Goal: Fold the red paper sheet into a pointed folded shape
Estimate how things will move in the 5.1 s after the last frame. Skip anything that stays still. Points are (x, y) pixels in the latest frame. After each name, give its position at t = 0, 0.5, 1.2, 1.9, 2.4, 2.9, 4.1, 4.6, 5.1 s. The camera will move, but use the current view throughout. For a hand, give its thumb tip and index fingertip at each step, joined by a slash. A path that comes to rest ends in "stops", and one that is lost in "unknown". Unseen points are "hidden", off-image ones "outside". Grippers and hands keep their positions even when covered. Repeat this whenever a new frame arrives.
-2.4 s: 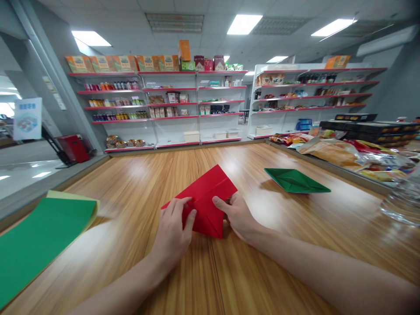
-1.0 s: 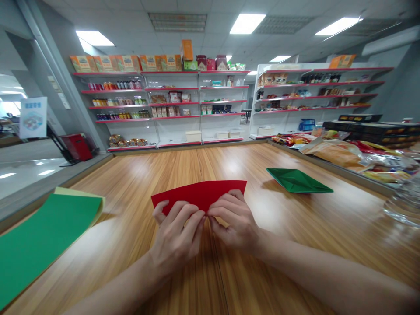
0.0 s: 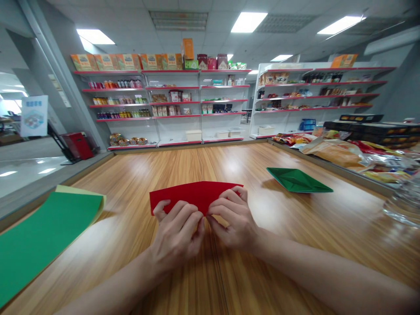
red paper sheet: (198, 194) (198, 195) (195, 195) (193, 196) (193, 195) (191, 195) (189, 194) (185, 192) (181, 193)

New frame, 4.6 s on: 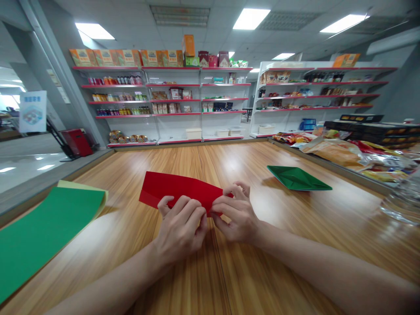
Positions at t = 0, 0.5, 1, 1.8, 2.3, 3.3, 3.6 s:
red paper sheet: (187, 188) (183, 189) (183, 188) (177, 188) (177, 187) (203, 188) (204, 189)
left hand: (203, 212)/(204, 220) (202, 211)/(204, 218) (203, 211)/(205, 216) (202, 211)/(204, 215) (201, 210)/(203, 215) (193, 200)/(199, 201) (200, 207)/(202, 210)
right hand: (214, 212)/(214, 214) (215, 211)/(212, 210) (216, 210)/(212, 210) (216, 210)/(211, 210) (217, 211)/(210, 209) (220, 198)/(216, 197) (212, 209)/(207, 208)

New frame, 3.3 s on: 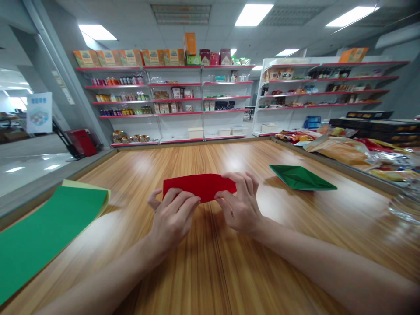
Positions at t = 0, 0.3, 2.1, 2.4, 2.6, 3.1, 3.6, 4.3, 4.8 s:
red paper sheet: (203, 187) (205, 188) (219, 223) (220, 223) (220, 223) (220, 255) (232, 238) (233, 243) (234, 244)
left hand: (193, 200)/(200, 201) (201, 206)/(203, 209) (213, 238)/(223, 237) (214, 239)/(224, 239) (214, 239)/(224, 237) (215, 246)/(223, 238) (222, 277)/(234, 254) (223, 289)/(237, 264) (223, 289)/(238, 263)
right hand: (221, 198)/(217, 197) (213, 208)/(208, 207) unknown

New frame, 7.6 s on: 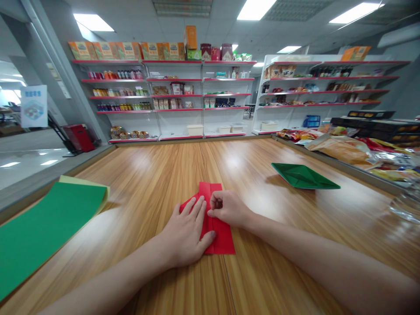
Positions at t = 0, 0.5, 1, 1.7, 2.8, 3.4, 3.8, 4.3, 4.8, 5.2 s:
red paper sheet: (211, 220) (205, 213) (205, 212) (204, 213) (206, 213) (205, 212) (205, 211) (226, 244) stops
left hand: (215, 232)/(209, 205) (205, 218)/(201, 200) (205, 219)/(201, 202) (207, 221)/(202, 204) (205, 221)/(202, 200) (206, 222)/(200, 200) (207, 222)/(200, 199) (237, 268)/(223, 226) (238, 270)/(223, 217) (239, 269)/(223, 216)
right hand: (211, 213)/(213, 210) (213, 230)/(216, 227) (211, 216)/(214, 216) (212, 216)/(214, 217) (204, 193)/(205, 193) (201, 183)/(201, 183) (203, 176)/(206, 173) (227, 223)/(233, 221) (224, 222)/(230, 222) (222, 213)/(225, 213)

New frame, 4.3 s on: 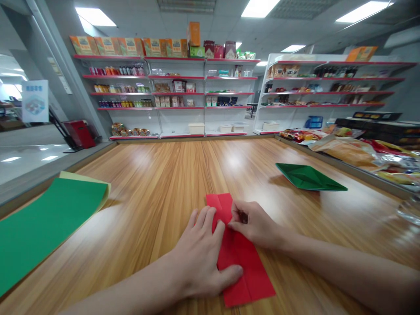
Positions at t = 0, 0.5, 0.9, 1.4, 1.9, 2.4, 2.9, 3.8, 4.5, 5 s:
left hand: (242, 271)/(227, 226) (243, 272)/(226, 217) (244, 271)/(227, 216) (244, 272)/(224, 220) (245, 273)/(226, 219) (244, 274)/(227, 217) (244, 273)/(226, 217) (245, 273)/(226, 216) (244, 271)/(224, 220) (241, 272)/(224, 220)
right hand: (231, 223)/(237, 222) (228, 223)/(235, 223) (226, 213)/(229, 213) (219, 196)/(221, 195) (233, 224)/(244, 228) (230, 221)/(239, 223) (229, 220)/(237, 221) (225, 214)/(228, 217) (217, 194)/(219, 195) (231, 224)/(243, 221)

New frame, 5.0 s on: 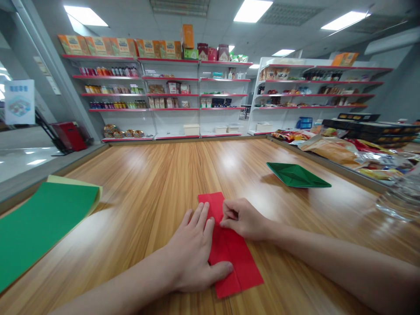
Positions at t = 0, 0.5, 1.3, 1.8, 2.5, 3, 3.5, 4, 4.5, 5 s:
right hand: (223, 223)/(235, 218) (223, 221)/(230, 221) (213, 201)/(217, 202) (209, 190)/(213, 191) (223, 225)/(233, 225) (215, 209)/(221, 211) (213, 197)/(218, 200) (220, 220)/(231, 222) (220, 219)/(229, 218) (212, 195)/(216, 195)

